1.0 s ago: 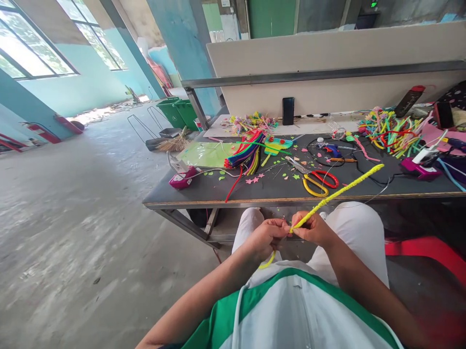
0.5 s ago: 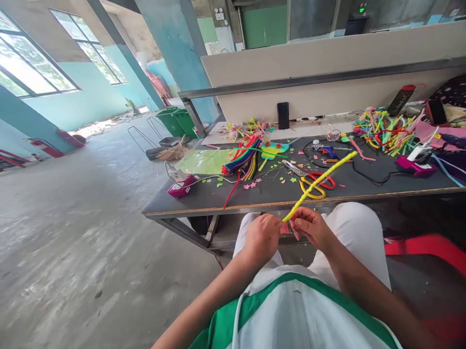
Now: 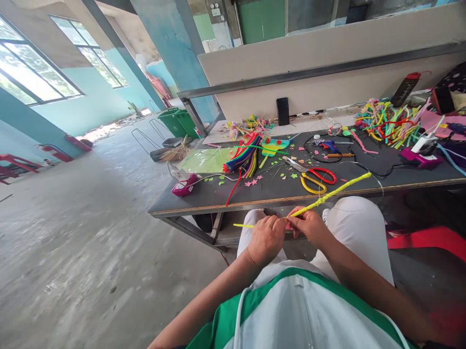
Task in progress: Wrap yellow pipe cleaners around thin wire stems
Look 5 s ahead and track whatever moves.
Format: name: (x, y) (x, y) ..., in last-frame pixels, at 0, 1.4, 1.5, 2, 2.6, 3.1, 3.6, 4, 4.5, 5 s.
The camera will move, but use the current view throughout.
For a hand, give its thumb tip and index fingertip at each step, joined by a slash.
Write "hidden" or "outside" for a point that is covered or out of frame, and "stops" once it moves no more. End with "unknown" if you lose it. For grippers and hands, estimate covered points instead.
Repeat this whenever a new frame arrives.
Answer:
yellow pipe cleaner on thin wire stem: (320, 201) (304, 206) (305, 206) (312, 201) (308, 202) (312, 199) (307, 193) (314, 197) (317, 200) (312, 200)
left hand: (283, 226)/(284, 227) (286, 236)/(283, 246) (285, 235)/(284, 243) (280, 229)/(279, 236) (281, 231)/(280, 238) (288, 232)/(286, 240) (288, 228)/(286, 235) (281, 227)/(281, 232) (283, 229)/(283, 230) (285, 234)/(285, 238)
right hand: (287, 217)/(289, 221) (285, 237)/(287, 238) (285, 236)/(287, 236) (283, 222)/(286, 227) (282, 230)/(287, 232) (287, 232)/(290, 232) (293, 220)/(287, 221) (283, 220)/(287, 224) (286, 221)/(289, 226) (286, 232)/(288, 234)

